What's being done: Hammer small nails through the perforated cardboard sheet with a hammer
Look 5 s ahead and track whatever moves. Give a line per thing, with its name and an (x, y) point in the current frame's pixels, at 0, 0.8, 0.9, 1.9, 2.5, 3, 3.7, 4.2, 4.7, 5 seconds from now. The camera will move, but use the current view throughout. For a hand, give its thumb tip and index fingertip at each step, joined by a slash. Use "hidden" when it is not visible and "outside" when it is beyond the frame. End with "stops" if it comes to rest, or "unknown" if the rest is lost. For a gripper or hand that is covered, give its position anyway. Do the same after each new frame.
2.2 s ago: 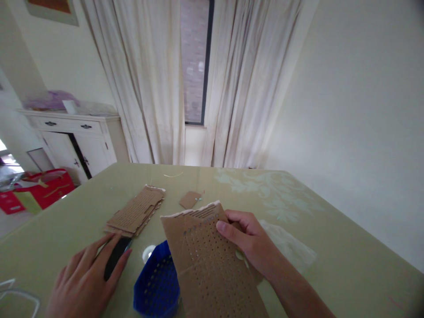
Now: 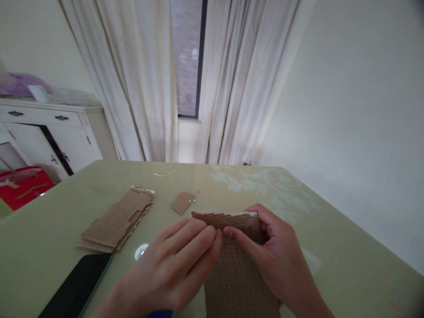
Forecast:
perforated cardboard sheet: (235, 269) (229, 266) (227, 265) (219, 272) (224, 268) (237, 292) (223, 276) (208, 279) (208, 285) (206, 279)
small steel nail: hidden hidden (152, 222) hidden hidden (147, 230) stops
right hand: (225, 227)/(237, 229) (223, 222)/(233, 225) (222, 223)/(231, 227) (223, 242)/(226, 235) (224, 219)/(234, 224) (224, 236)/(239, 244) (223, 224)/(229, 231) (221, 238)/(216, 233) (221, 245)/(216, 239) (217, 238)/(217, 232)

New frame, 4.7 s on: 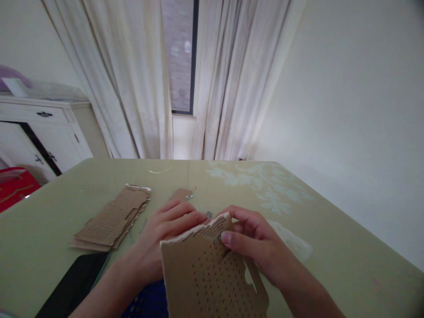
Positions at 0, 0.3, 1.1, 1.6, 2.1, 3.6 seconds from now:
perforated cardboard sheet: (209, 274) (207, 269) (221, 282) (226, 269) (215, 268) (206, 270)
left hand: (210, 242)/(209, 236) (207, 228)/(206, 235) (215, 246)/(208, 258) (159, 210)/(151, 221) (162, 201)/(159, 206) (202, 229)/(208, 226)
right hand: (220, 235)/(215, 231) (216, 229)/(215, 224) (216, 238)/(213, 239) (223, 216)/(220, 214) (213, 229)/(210, 210) (216, 230)/(210, 203)

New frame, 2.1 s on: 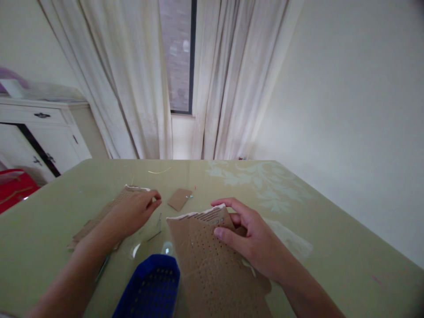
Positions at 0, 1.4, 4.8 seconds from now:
perforated cardboard sheet: (215, 268) (206, 270) (219, 317)
blue plastic basket: (150, 288) (150, 288) (203, 274)
left hand: (161, 201)/(158, 206) (202, 229)/(208, 226) (185, 274)/(189, 260)

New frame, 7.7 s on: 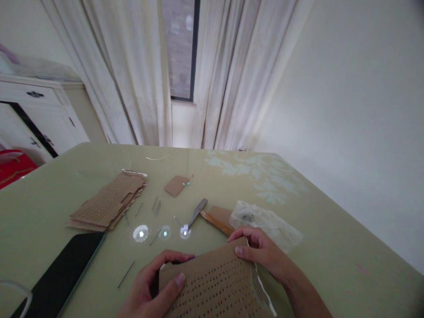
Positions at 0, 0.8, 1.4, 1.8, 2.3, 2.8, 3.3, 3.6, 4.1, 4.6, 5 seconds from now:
perforated cardboard sheet: (213, 287) (211, 286) (215, 293) (214, 296) stops
small steel nail: (126, 274) (126, 274) (126, 274) (126, 274) (132, 265) (176, 256) (176, 261) (172, 263) (174, 266) stops
left hand: (184, 269)/(189, 263) (182, 269)/(186, 265) (184, 274)/(191, 267) (136, 250)/(134, 245) (126, 269)/(124, 278) (170, 262)/(176, 262) (175, 257)/(186, 255) (170, 259)/(183, 257) (173, 261)/(186, 259) stops
right hand: (234, 250)/(230, 242) (233, 246)/(229, 243) (226, 227)/(226, 222) (227, 232)/(224, 223) (228, 234)/(226, 225) stops

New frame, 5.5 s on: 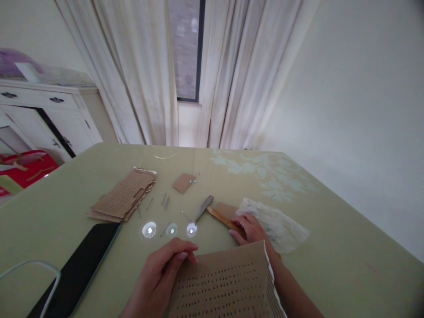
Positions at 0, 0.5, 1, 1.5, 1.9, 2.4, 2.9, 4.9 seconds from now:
small steel nail: (187, 254) (188, 255) (195, 259) (193, 258) (196, 258) (194, 258) (192, 255) (187, 251)
left hand: (184, 250)/(195, 251) (186, 250)/(196, 254) (191, 255)/(204, 253) (188, 254)/(201, 250) (190, 256)/(204, 246) (193, 259)/(204, 259) (192, 255)/(202, 256) (190, 256)/(198, 254)
right hand: (233, 231)/(230, 224) (238, 219)/(233, 224) (244, 264)/(236, 250) (244, 256)/(238, 248) (243, 249)/(237, 247) (239, 206)/(230, 211) (217, 220)/(218, 213) unknown

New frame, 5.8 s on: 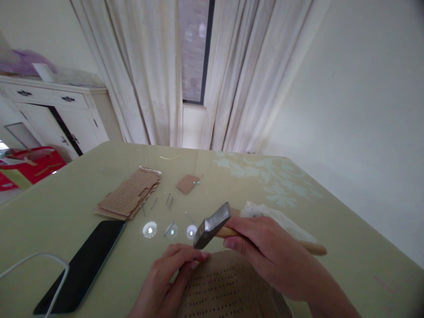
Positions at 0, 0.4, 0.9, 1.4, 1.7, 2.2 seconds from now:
wooden-handled hammer: (227, 232) (228, 231) (221, 243) (222, 241) (225, 238) (216, 249)
left hand: (196, 260)/(207, 260) (195, 260)/(207, 260) (196, 262)/(207, 258) (197, 263)/(207, 261) (198, 273)/(204, 254) (201, 279)/(202, 253)
right hand: (223, 235)/(223, 244) (221, 239)/(228, 251) (221, 247)/(227, 257) (218, 249)/(223, 256) (223, 246)/(224, 253) (215, 258)/(225, 263)

